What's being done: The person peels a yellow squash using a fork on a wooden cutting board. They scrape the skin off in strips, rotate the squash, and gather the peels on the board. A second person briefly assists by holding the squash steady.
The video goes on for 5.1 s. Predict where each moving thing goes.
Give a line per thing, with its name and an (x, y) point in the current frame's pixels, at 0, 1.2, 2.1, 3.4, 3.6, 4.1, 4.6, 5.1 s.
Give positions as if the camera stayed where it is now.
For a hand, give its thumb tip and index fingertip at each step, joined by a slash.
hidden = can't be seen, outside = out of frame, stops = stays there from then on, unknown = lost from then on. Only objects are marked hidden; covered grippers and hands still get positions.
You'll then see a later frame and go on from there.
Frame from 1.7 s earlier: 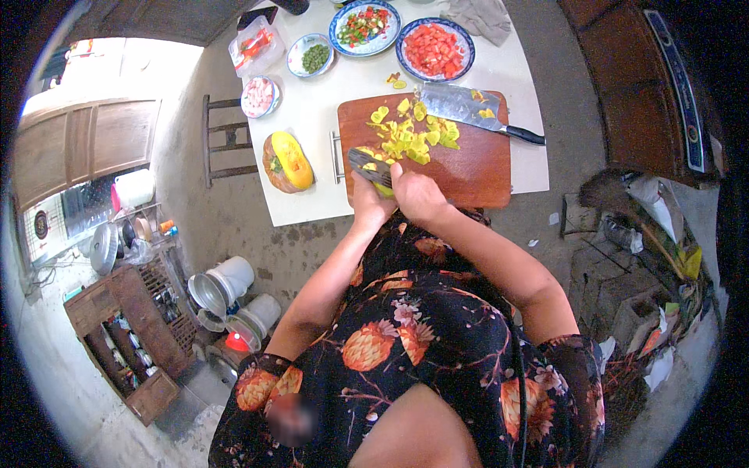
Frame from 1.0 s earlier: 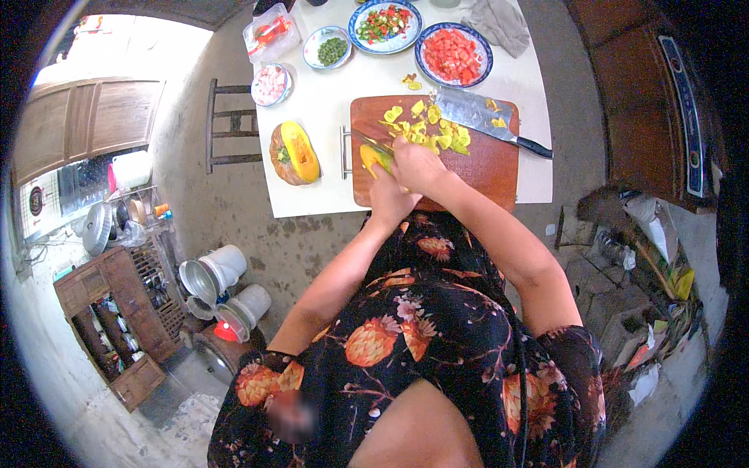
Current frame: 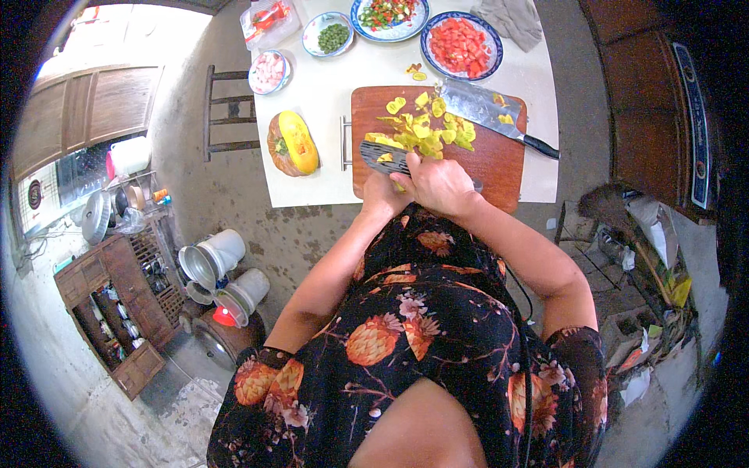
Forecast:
slotted metal peeler: (384, 157) (393, 164) (392, 123) (378, 152) (387, 123) (387, 155) (381, 136) (380, 124)
left hand: (415, 190)/(401, 169) (402, 170)/(390, 165) (418, 168)/(382, 146) (410, 161)/(388, 146) (409, 172)/(376, 147) (410, 174)/(385, 142) (406, 164)/(386, 141) (406, 156)/(381, 135)
right hand: (395, 177)/(419, 167) (400, 186)/(423, 185) (388, 138)/(407, 136) (413, 168)/(411, 161) (412, 141)/(413, 132) (419, 176)/(420, 164) (407, 162)/(410, 146) (396, 153)/(403, 134)

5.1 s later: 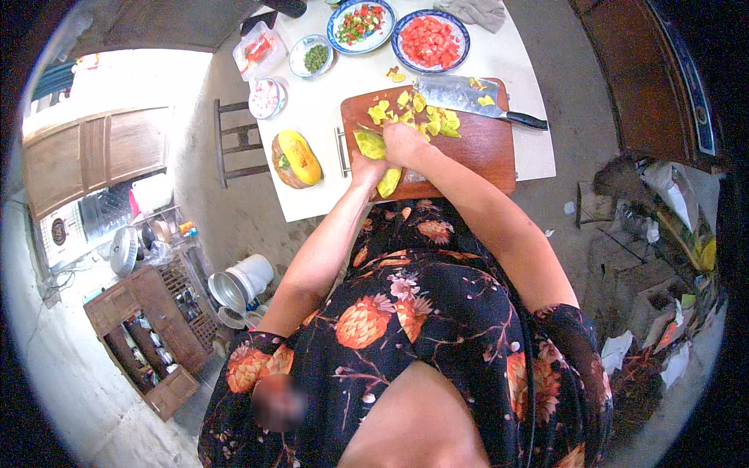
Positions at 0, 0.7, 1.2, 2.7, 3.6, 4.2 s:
peeled yellow squash half: (374, 154) (382, 157) (382, 164) (373, 163) (371, 173) (372, 174)
slotted metal peeler: (370, 130) (378, 124) (374, 148) (376, 118) (363, 160) (352, 156)
left hand: (400, 156)/(376, 141) (404, 179)/(371, 150) (407, 175)/(373, 152) (389, 175)/(378, 154) (342, 159)/(372, 148) (347, 160)/(370, 148)
right hand: (388, 154)/(393, 136) (384, 131)/(407, 130) (385, 162)/(408, 153) (386, 123)/(404, 131) (397, 165)/(399, 158) (389, 162)/(386, 152)

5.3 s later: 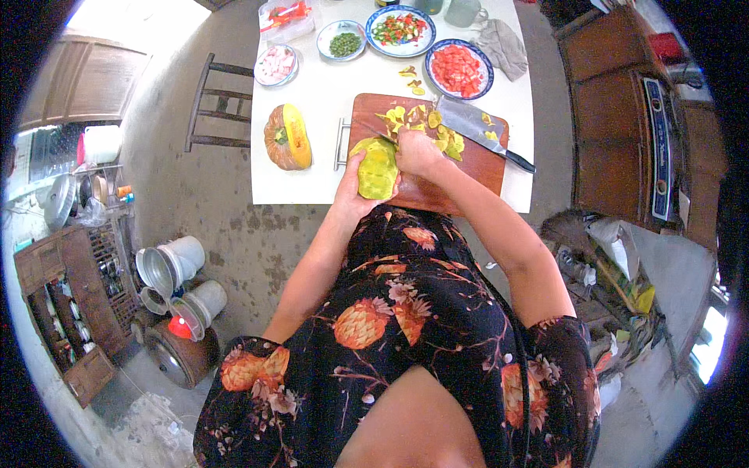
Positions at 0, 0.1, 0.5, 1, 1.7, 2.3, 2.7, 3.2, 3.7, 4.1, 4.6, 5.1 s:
peeled yellow squash half: (376, 167) (377, 167) (374, 176) (373, 183) (376, 183) (370, 180) (375, 184) (369, 178) (369, 180) (365, 183) (367, 178) (359, 175)
slotted metal peeler: (379, 133) (381, 133) (367, 143) (381, 151) (364, 153) (375, 168) (375, 167) (364, 146) (389, 156) (368, 165) (372, 172) (359, 162)
left hand: (361, 149)/(386, 153) (363, 149)/(387, 154) (359, 158)/(385, 161) (361, 171)/(388, 173) (365, 166)/(387, 170) (348, 166)/(372, 165) (363, 173)/(375, 170) (364, 169)/(374, 167) (355, 174)/(371, 174) (369, 179)/(355, 174) (384, 187)/(352, 157) (360, 171)/(353, 162)
right hand: (400, 151)/(404, 141) (401, 152)/(404, 142) (400, 160)/(400, 151) (407, 170)/(411, 161) (402, 165)/(402, 156) (407, 182)/(408, 173) (406, 184)/(407, 177) (395, 167)/(394, 158) (398, 175)/(402, 165) (396, 184)/(398, 177) (398, 192)/(401, 185) (391, 178)/(395, 172)

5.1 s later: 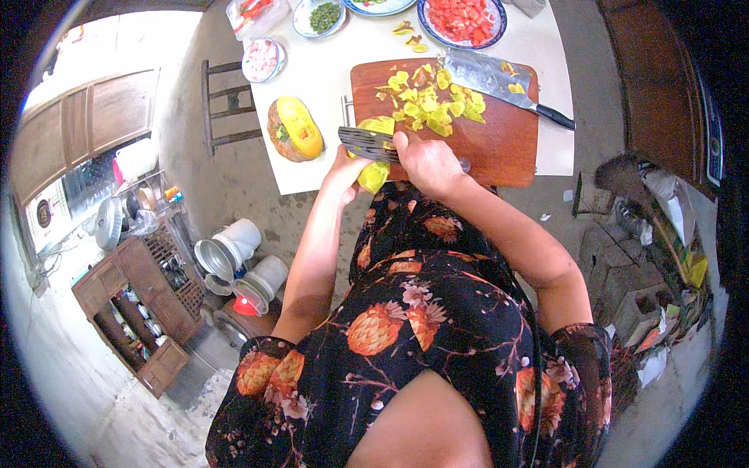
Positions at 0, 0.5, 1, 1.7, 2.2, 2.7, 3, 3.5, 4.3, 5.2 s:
slotted metal peeler: (367, 144) (372, 139) (373, 138) (366, 128) (385, 129) (397, 128) (385, 149) (371, 130) (402, 134) (395, 150)
left hand: (373, 150)/(367, 139) (379, 159)/(358, 137) (375, 160)/(357, 136) (381, 157)/(371, 140) (386, 160)/(367, 135) (396, 175)/(371, 143) (399, 175)/(374, 145) (395, 172)/(369, 139) (397, 170)/(379, 136) (399, 181)/(364, 142)
right hand: (406, 155)/(409, 148) (409, 150)/(409, 142) (412, 155)/(412, 144) (399, 140)/(400, 131) (422, 146)/(420, 135) (429, 147)/(429, 134) (422, 167)/(421, 155) (407, 143)/(406, 135) (438, 149)/(435, 139) (432, 166)/(431, 155)

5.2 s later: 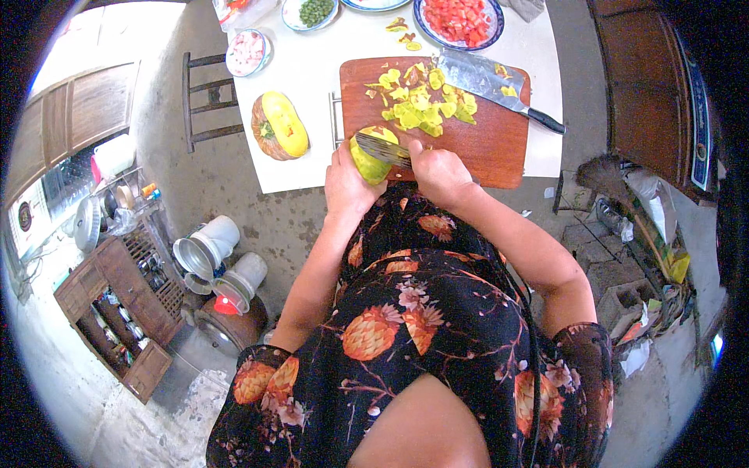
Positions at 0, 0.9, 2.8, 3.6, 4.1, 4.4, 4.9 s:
peeled yellow squash half: (372, 156) (369, 157) (386, 158) (376, 156) (379, 158) (358, 149) (320, 112)
slotted metal peeler: (383, 150) (378, 150) (390, 127) (392, 139) (392, 131) (425, 130) (406, 129)
left hand: (386, 182)/(351, 141) (372, 179)/(348, 142) (382, 182)/(365, 147) (376, 189)/(358, 146) (378, 188)/(359, 145) (348, 164)/(371, 152) (290, 123)/(335, 102)
right hand: (421, 166)/(420, 156) (421, 167)/(416, 153) (410, 151)/(413, 141) (428, 159)/(426, 150) (424, 154)/(425, 144) (436, 157)/(442, 144) (431, 157)/(435, 140)

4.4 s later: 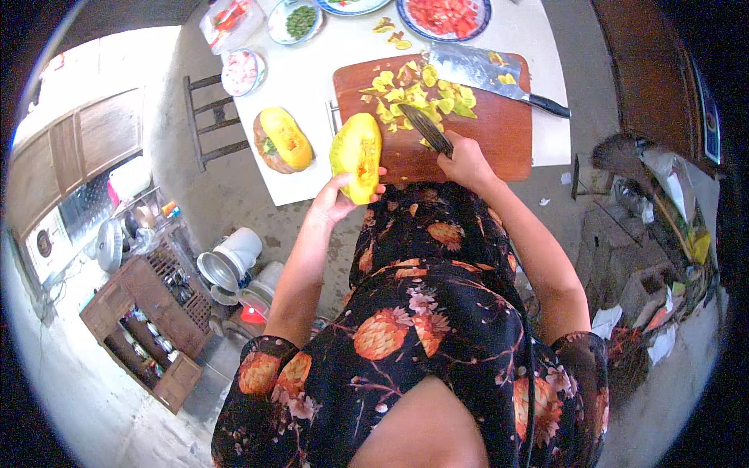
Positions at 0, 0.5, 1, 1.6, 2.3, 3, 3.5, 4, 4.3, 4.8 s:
peeled yellow squash half: (357, 157) (315, 125) (294, 101) (297, 114) stops
slotted metal peeler: (426, 129) (405, 130) (411, 139) (441, 143) (566, 83) (516, 90) (573, 119) (606, 98) (608, 102) (562, 55)
black-handled cleaver: (488, 76) (488, 76) (488, 76) (488, 76) (488, 76) (491, 79) (544, 86) (562, 52) (557, 56) (530, 32)
left hand: (350, 172)/(374, 157) (288, 138)/(331, 112) (281, 110)/(310, 90) (435, 167)/(428, 112) (522, 97)/(519, 62) (454, 129)/(434, 123) (462, 54)/(468, 56) (455, 25)/(458, 25) (467, 48)/(475, 49) (418, 82)/(425, 83)
right hand: (439, 155)/(444, 141) (434, 156)/(436, 138) (453, 160)/(447, 141) (473, 162)/(472, 142) (558, 89)/(573, 93) (536, 122)/(551, 108) (570, 144)/(589, 144) (581, 116)/(583, 115) (583, 124)/(593, 125) (551, 89)/(570, 88)

